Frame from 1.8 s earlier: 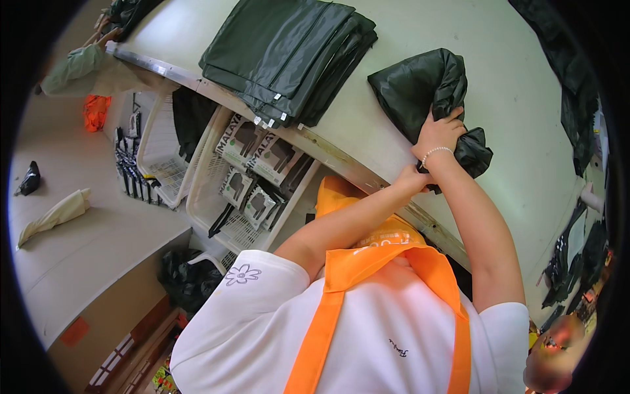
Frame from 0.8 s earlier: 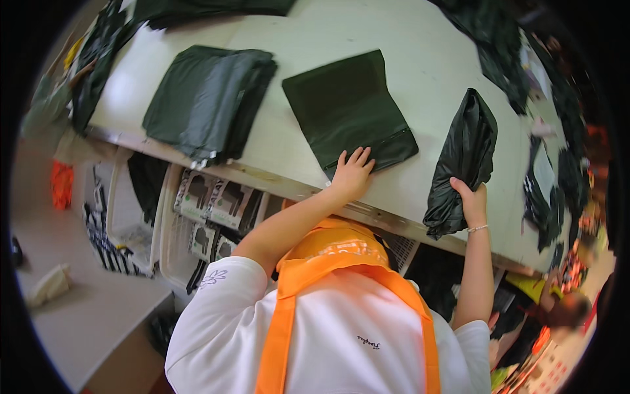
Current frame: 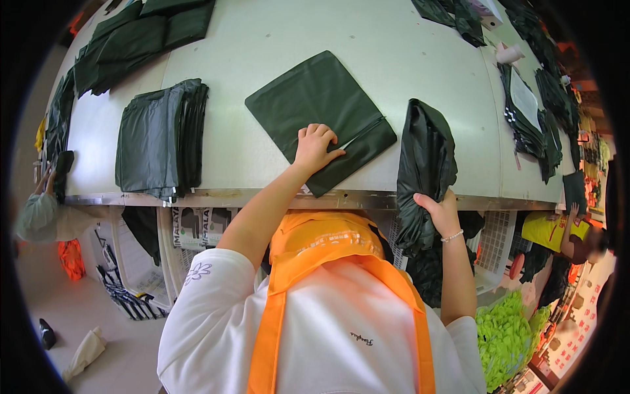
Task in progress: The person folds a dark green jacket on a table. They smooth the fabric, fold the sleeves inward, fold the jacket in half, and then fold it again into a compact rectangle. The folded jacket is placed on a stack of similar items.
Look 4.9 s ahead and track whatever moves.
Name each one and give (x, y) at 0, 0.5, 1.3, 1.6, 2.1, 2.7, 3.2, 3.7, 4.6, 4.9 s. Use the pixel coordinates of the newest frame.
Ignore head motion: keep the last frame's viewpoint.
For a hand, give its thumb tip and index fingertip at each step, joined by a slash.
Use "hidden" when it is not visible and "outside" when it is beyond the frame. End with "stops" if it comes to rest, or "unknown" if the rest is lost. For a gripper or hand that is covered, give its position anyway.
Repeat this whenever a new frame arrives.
folded dark green jacket: (425, 167) (388, 164) (340, 141) (364, 149) (368, 176) (374, 151) (340, 136) (346, 132) (351, 139) (344, 140)
dark green Himalaya zip pouch: (320, 118) (309, 113) (332, 85) (330, 86) (280, 116) (399, 84) (350, 88) (350, 84) (359, 89) (358, 90)
left hand: (342, 152)/(333, 142) (331, 140)/(330, 135) (307, 145)/(303, 145) (330, 155)/(322, 158) (364, 119)/(357, 115) (340, 140)/(338, 105) (347, 151)/(347, 142) (346, 147)/(348, 140) (350, 150)/(352, 144) (350, 150)/(352, 143)
right hand: (419, 196)/(425, 179) (401, 221)/(404, 189) (353, 173)/(362, 158) (356, 157)/(369, 149) (342, 175)/(347, 163) (390, 107)/(402, 94) (352, 113)/(363, 111) (367, 121)/(371, 107) (375, 120)/(381, 121) (369, 132)/(362, 119)

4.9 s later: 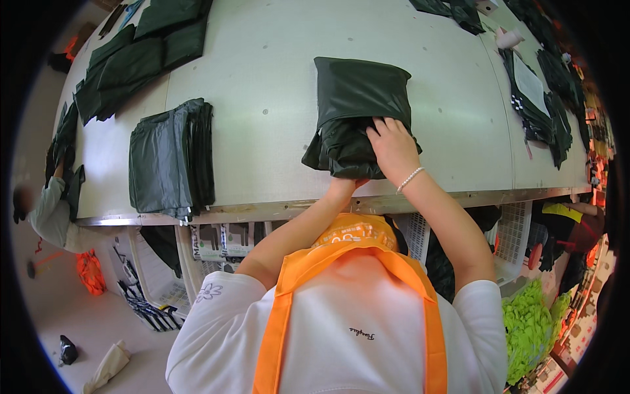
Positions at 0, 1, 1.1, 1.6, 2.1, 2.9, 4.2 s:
folded dark green jacket: (352, 148) (383, 112) (385, 122) (390, 112) (393, 113) (419, 146) hidden
dark green Himalaya zip pouch: (361, 97) (375, 78) (379, 74) (378, 82) (380, 82) (377, 102) (394, 128)
left hand: (360, 157)/(361, 149) (378, 133)/(420, 128) (376, 109)/(416, 106) (382, 148)/(411, 130) (386, 125)/(417, 108) (393, 154)/(405, 147) (412, 177)/(427, 161)
right hand: (376, 139)/(368, 126) (377, 140)/(370, 130) (381, 145)/(373, 133) (385, 151)/(375, 139) (391, 149)/(383, 137) (424, 159)/(433, 155) (420, 193)/(421, 194)

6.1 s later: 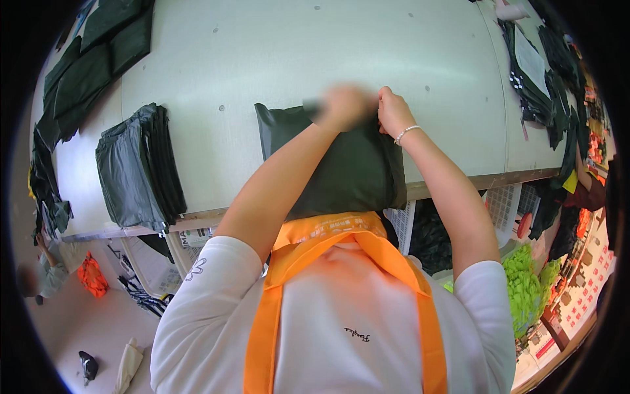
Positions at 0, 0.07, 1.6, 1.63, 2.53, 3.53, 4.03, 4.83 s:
dark green Himalaya zip pouch: (340, 165) (339, 165) (294, 249) (283, 261) (234, 228) stops
dark green hooded jacket: hidden hidden hidden hidden (454, 251) (469, 237) (491, 286) (520, 306)
left hand: (364, 100)/(357, 99) (364, 98)/(356, 97) (270, 312)/(258, 315) (267, 317)/(257, 319) (333, 246)/(326, 236) (444, 182)/(452, 169) (456, 239)/(447, 247) (463, 310)/(470, 311)
right hand: (376, 101)/(378, 105) (376, 105)/(379, 107) (288, 274)/(269, 248) (281, 279)/(263, 256) (392, 244)/(391, 243) (448, 247)/(445, 250) (470, 319)/(474, 311) (516, 272)/(518, 263)

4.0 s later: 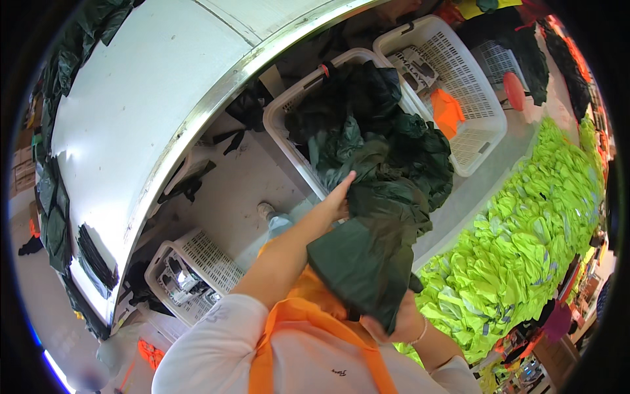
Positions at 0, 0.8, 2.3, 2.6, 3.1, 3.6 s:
dark green hooded jacket: (374, 231) (259, 314) (94, 362) (89, 367) (68, 194) (107, 138)
left hand: (355, 174)/(365, 191) (350, 300)/(369, 299) (112, 348)/(99, 342) (118, 344)/(120, 341) (36, 230)/(42, 240) (100, 166)/(101, 171)
right hand: (364, 318)/(367, 299) (440, 159)/(439, 136) unknown

